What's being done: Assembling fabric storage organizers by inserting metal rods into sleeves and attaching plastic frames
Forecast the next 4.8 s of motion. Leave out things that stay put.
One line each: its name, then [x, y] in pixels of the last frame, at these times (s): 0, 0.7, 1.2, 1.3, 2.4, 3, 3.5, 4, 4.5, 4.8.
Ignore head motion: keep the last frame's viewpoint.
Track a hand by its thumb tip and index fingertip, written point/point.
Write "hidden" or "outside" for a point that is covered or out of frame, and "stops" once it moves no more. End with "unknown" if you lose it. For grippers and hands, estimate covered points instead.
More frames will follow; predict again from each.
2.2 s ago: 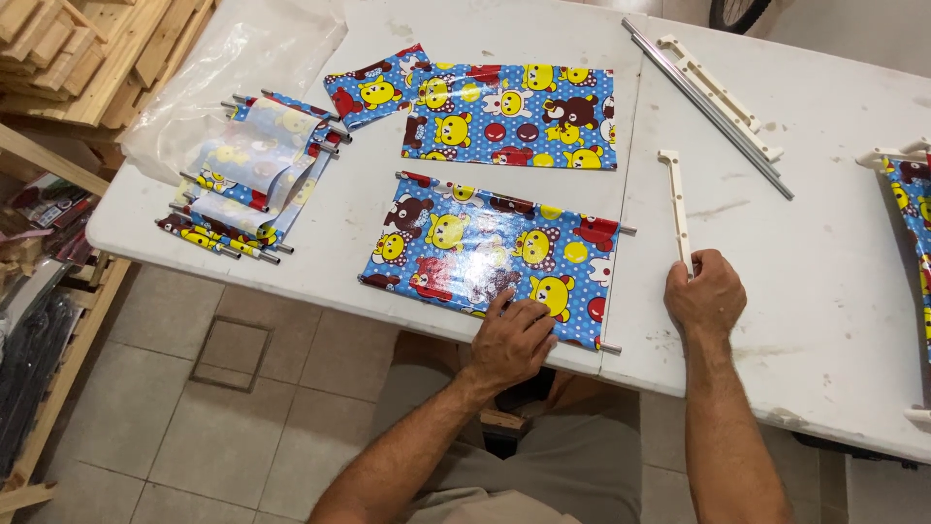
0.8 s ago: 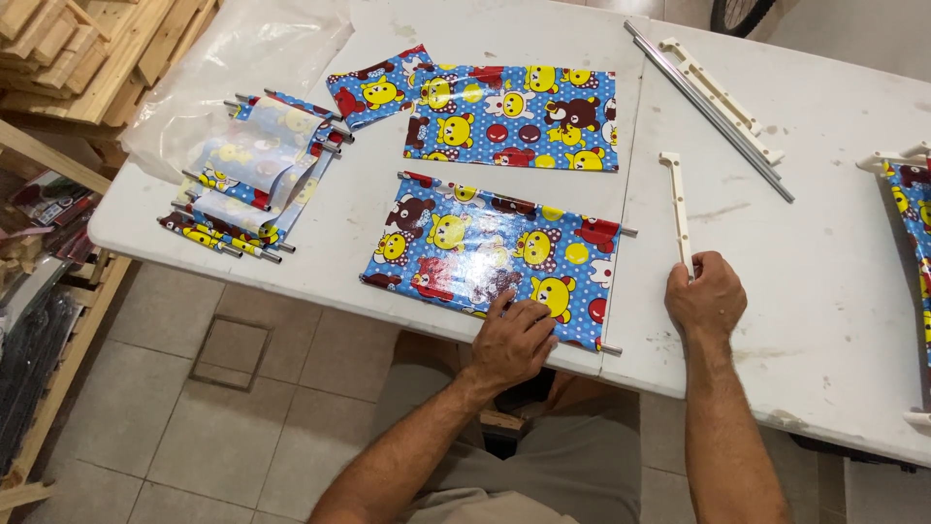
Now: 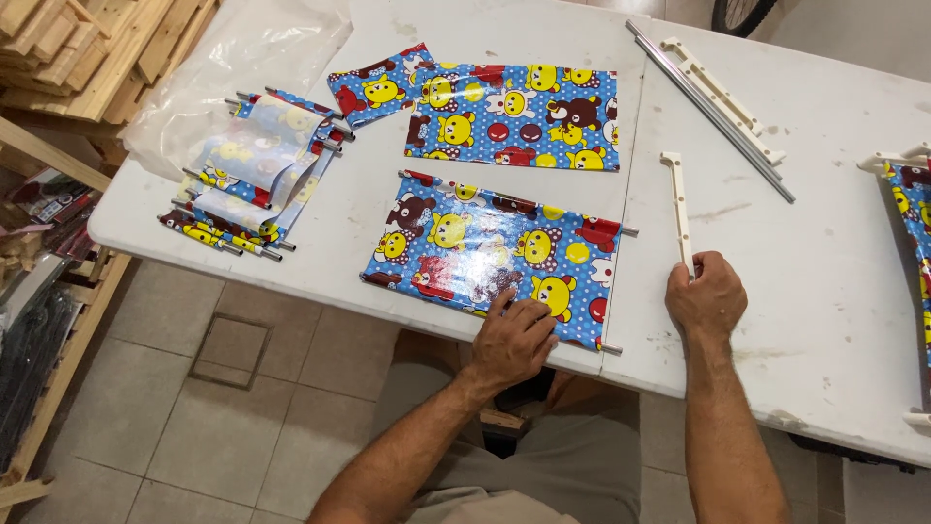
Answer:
white plastic side bracket: [682, 220] [682, 219] [682, 219] [682, 218] [681, 218] [681, 217] [681, 219] [682, 218] [691, 209] [714, 270]
right hand: [683, 269]/[693, 268] [683, 269]/[693, 267] [683, 269]/[693, 268] [683, 269]/[692, 268] [684, 268]/[694, 267] [683, 270]/[692, 268] [684, 270]/[693, 268] [684, 269]/[694, 268] [693, 262]/[701, 261] [700, 318]/[715, 300]

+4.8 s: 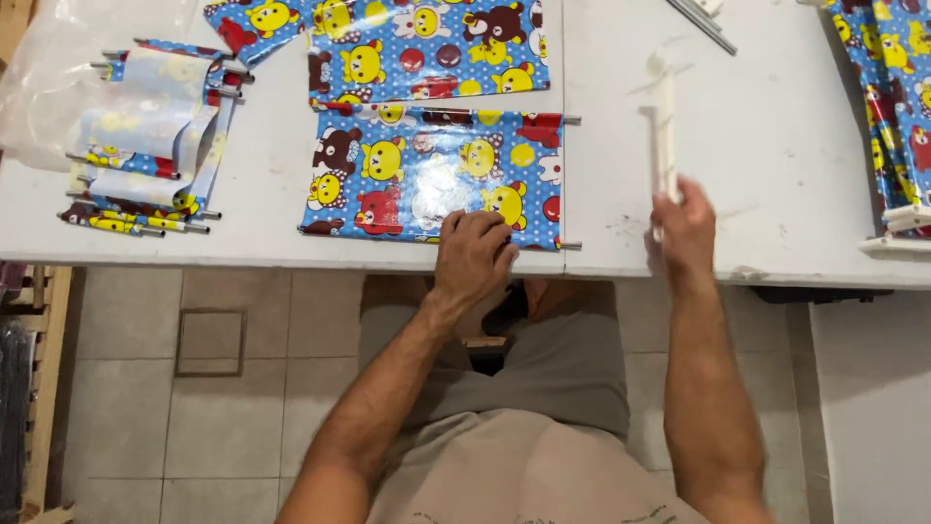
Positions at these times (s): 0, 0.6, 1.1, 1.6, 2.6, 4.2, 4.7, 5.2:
cartoon fabric panel with two metal rods: [435, 176] [441, 182] [436, 182] [437, 181] [450, 188] [442, 181] stops
white plastic side bracket: [665, 146] [651, 222] [627, 187] [627, 199] [647, 186] [658, 197] stops
stack of assembled fabric shelves: [892, 109] [892, 109] [892, 109] [892, 109] hidden [916, 106] outside outside
left hand: [518, 245]/[512, 231] [542, 141]/[538, 123] [536, 131]/[531, 129] [533, 133]/[529, 127] [540, 126]/[544, 123] [503, 129]/[477, 120] [494, 149]/[481, 112] [496, 143]/[484, 108]
right hand: [657, 198]/[670, 177] [648, 236]/[642, 213] [631, 182]/[638, 158] [628, 188]/[638, 165] [637, 186]/[650, 162] [896, 218]/outside outside outside

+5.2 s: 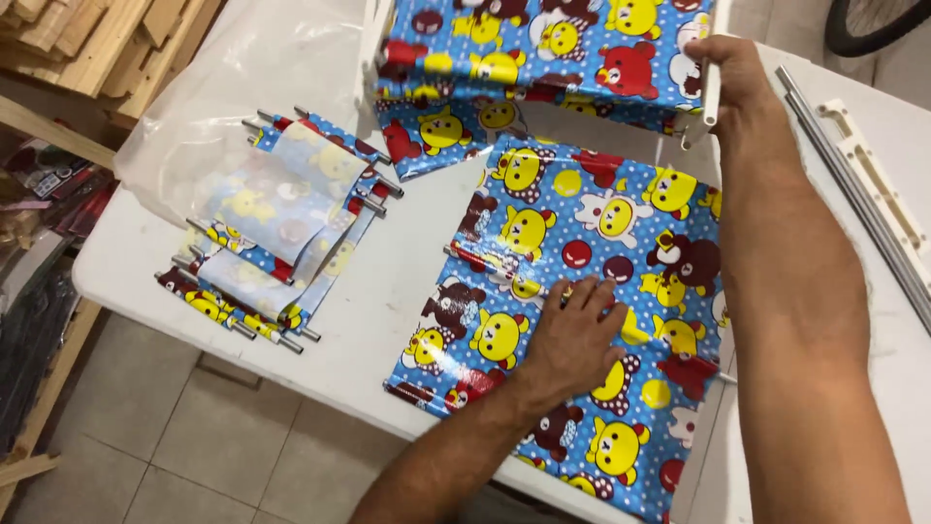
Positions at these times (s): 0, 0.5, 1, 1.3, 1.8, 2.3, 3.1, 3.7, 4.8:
cartoon fabric panel with two metal rods: [556, 386] [556, 386] [556, 386] [540, 381] [559, 416] [581, 447] [567, 437] [571, 376] [598, 381]
white plastic side bracket: [795, 502] [794, 499] [793, 496] [779, 498] outside outside [749, 517] [746, 454] [795, 476]
stack of assembled fabric shelves: [541, 51] [540, 116] stops
left hand: [625, 354]/[624, 304] [623, 353]/[624, 303] [612, 346]/[628, 300] [632, 353]/[640, 332] [677, 384]/[670, 364] [724, 400]/[710, 385] [724, 395]/[707, 397] [693, 496]/[695, 482] outside/[707, 513]
right hand: [685, 51]/[682, 53] [767, 90]/[784, 66] [778, 475]/[798, 470] [761, 457]/[789, 448] [827, 466]/[818, 425] [786, 458]/[797, 412] [761, 425]/[798, 393] [715, 465]/[749, 429] [749, 484]/[781, 444]

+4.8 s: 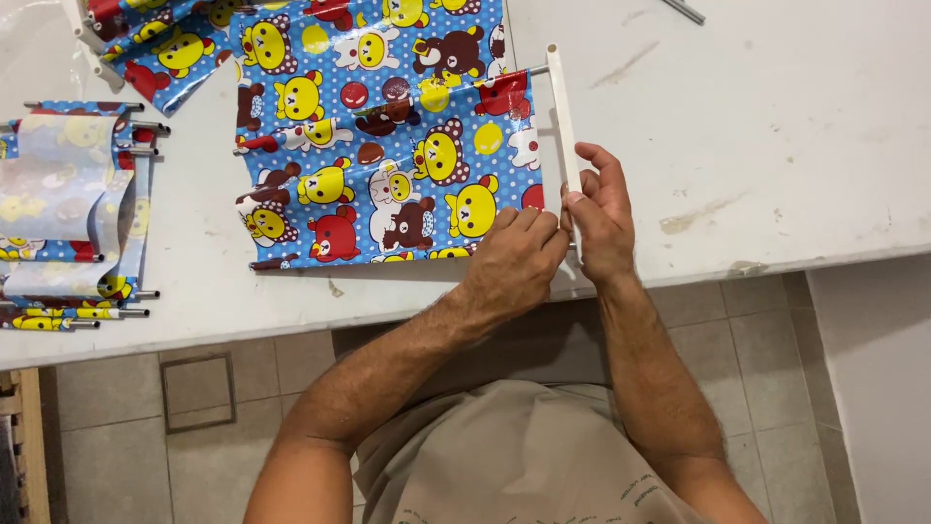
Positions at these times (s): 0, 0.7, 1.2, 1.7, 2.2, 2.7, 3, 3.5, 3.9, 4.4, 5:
cartoon fabric panel with two metal rods: [393, 178] [435, 132] [571, 59] [536, 78] [545, 82] [543, 125] [418, 199] stops
white plastic side bracket: [567, 153] [644, 142] [524, 197] [513, 192] [515, 190] [358, 236] [261, 236] [261, 204] stops
white plastic side bracket: outside outside outside outside outside outside outside outside outside [547, 174] [725, 169]
left hand: [557, 245]/[555, 242] [516, 295]/[506, 267] [429, 167]/[428, 144] [428, 166]/[427, 155] [430, 165]/[433, 155] [360, 101]/[377, 83] [297, 143]/[329, 118] [432, 224]/[442, 187] [415, 240]/[415, 210] [456, 227]/[448, 195] [526, 224]/[519, 193]
right hand: [571, 198]/[578, 151] [614, 222]/[634, 159] [615, 159]/[636, 136] [594, 152]/[609, 156] [594, 159]/[604, 159] [579, 213]/[579, 175] [558, 320]/[527, 284] [644, 7]/outside outside [609, 229]/[625, 208] [742, 191]/[728, 127]

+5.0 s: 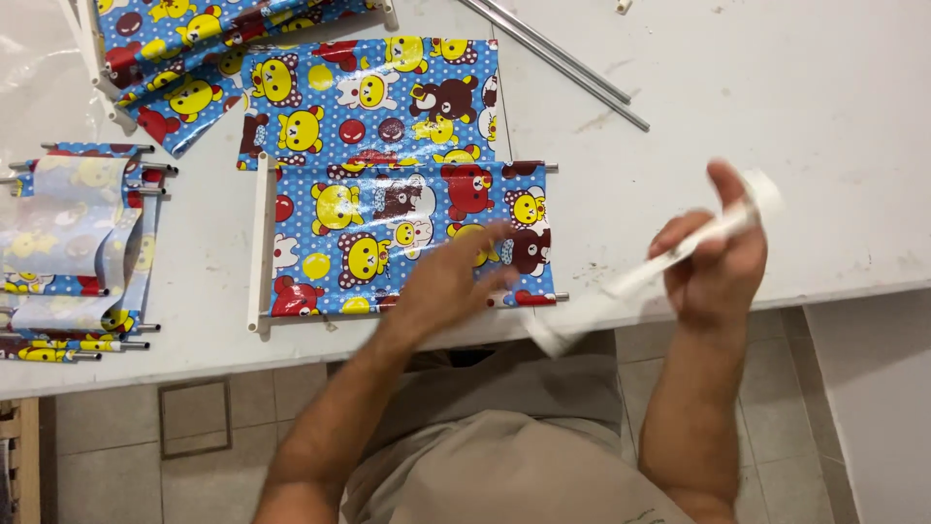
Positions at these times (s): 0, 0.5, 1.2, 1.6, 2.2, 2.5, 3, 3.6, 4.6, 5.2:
white plastic side bracket: [658, 265] [601, 245] [576, 238] [566, 238] [557, 218] [564, 204] [564, 216] [566, 204] stops
left hand: [514, 263]/[508, 232] [499, 169]/[499, 161] [498, 153]/[499, 166] [498, 153]/[498, 166] [542, 309]/[556, 284] [549, 284]/[561, 276] [564, 277]/[568, 273] [571, 269]/[571, 264] [571, 271]/[576, 260] [560, 271]/[569, 265]
right hand: [716, 242]/[705, 176] [590, 178]/[587, 152] [574, 176]/[574, 142] [558, 174]/[566, 136] [569, 283]/[588, 249] [584, 258]/[596, 240] [588, 258]/[600, 243] [592, 246]/[609, 238] [596, 243]/[612, 237] [580, 248]/[593, 234]

